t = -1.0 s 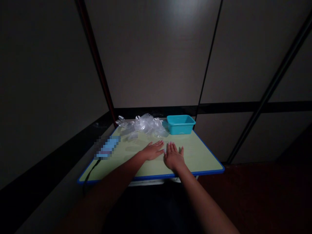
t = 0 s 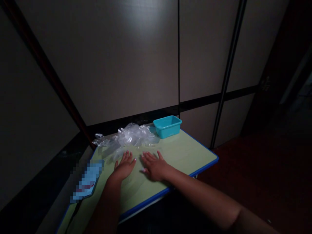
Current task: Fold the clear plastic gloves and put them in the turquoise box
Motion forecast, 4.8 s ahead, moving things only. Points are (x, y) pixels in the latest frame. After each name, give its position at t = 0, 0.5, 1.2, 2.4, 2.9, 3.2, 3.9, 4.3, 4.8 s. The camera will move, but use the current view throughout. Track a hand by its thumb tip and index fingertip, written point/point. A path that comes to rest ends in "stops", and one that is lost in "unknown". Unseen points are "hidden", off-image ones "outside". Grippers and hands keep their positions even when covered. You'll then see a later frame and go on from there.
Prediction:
left hand: (134, 160)/(132, 153) (141, 162)/(132, 153) (137, 160)/(135, 153) (127, 203)/(130, 191) (126, 204)/(132, 193) (125, 201)/(130, 190) (130, 199)/(132, 196) (127, 205)/(132, 194) (123, 188)/(129, 185)
right hand: (142, 170)/(140, 156) (145, 161)/(144, 151) (159, 151)/(158, 144) (162, 175)/(157, 163) (163, 179)/(157, 175) (163, 178)/(157, 175) (163, 176)/(159, 176) stops

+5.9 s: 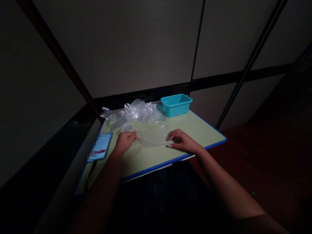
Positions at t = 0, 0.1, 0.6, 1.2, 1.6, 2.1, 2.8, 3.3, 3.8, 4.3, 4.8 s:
left hand: (138, 131)/(139, 138) (137, 131)/(138, 137) (139, 134)/(138, 139) (142, 136)/(142, 137) (138, 166)/(135, 157) (131, 167)/(131, 153) (152, 151)/(148, 142) (151, 151)/(147, 142) (151, 152)/(147, 142) (162, 153)/(157, 141) (183, 146)/(171, 138)
right hand: (169, 146)/(169, 142) (170, 145)/(170, 142) (170, 140)/(172, 141) (170, 139)/(172, 141) (170, 140)/(172, 141) (170, 140)/(172, 142) (170, 140)/(172, 143) (170, 141)/(172, 142) (172, 142)/(171, 137) (173, 142)/(166, 131) (171, 142)/(166, 130)

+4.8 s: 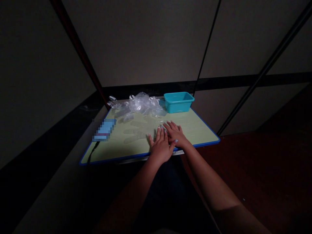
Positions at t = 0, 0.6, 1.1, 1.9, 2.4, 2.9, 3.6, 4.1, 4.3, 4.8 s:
left hand: (175, 140)/(167, 132) (165, 140)/(157, 134) (149, 141)/(141, 136) (145, 144)/(141, 136) (159, 142)/(151, 134) (151, 144)/(148, 136) (137, 147)/(140, 138) stops
right hand: (166, 135)/(163, 124) (167, 136)/(163, 124) (167, 136)/(163, 124) (168, 136)/(164, 124) (168, 135)/(164, 124) (175, 128)/(170, 122) (141, 147)/(139, 136) (147, 146)/(150, 135) (153, 146)/(158, 136) (162, 145)/(168, 136)

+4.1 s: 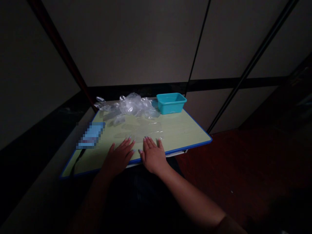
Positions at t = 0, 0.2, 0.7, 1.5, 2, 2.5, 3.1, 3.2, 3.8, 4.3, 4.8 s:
left hand: (132, 152)/(135, 142) (132, 152)/(135, 142) (131, 152)/(134, 142) (134, 134)/(134, 128) (135, 135)/(135, 128) (137, 133)/(135, 125) (161, 147)/(160, 138) (162, 147)/(160, 138) (139, 148)/(137, 139) (125, 152)/(124, 143) (129, 150)/(131, 141)
right hand: (141, 151)/(144, 139) (147, 150)/(152, 139) (157, 148)/(162, 138) (137, 138)/(138, 130) (150, 137)/(154, 129) (157, 140)/(160, 129) (159, 149)/(159, 138) (159, 150)/(159, 138) (158, 150)/(160, 138) (158, 151)/(159, 138) (145, 153)/(145, 141)

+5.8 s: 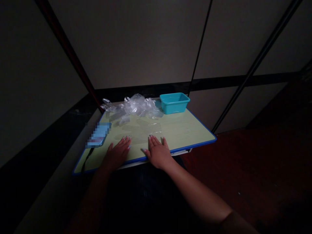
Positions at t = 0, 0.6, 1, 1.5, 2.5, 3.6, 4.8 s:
left hand: (128, 147)/(132, 140) (128, 147)/(131, 139) (133, 146)/(136, 138) (134, 145)/(137, 139) (140, 144)/(140, 137) (162, 133)/(155, 128) (143, 138)/(141, 130)
right hand: (144, 148)/(148, 138) (155, 146)/(160, 137) (151, 145)/(152, 134) (136, 151)/(136, 140) (162, 144)/(163, 134) (159, 135)/(160, 126) unknown

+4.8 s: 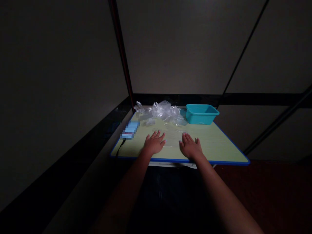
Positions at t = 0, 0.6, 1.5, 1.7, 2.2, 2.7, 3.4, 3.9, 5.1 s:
left hand: (165, 141)/(165, 134) (165, 141)/(165, 134) (185, 137)/(184, 131) (183, 136)/(181, 131) (167, 133)/(163, 127) (164, 121)/(165, 123) (163, 125)/(166, 125) (163, 126)/(166, 126) (163, 120)/(164, 124)

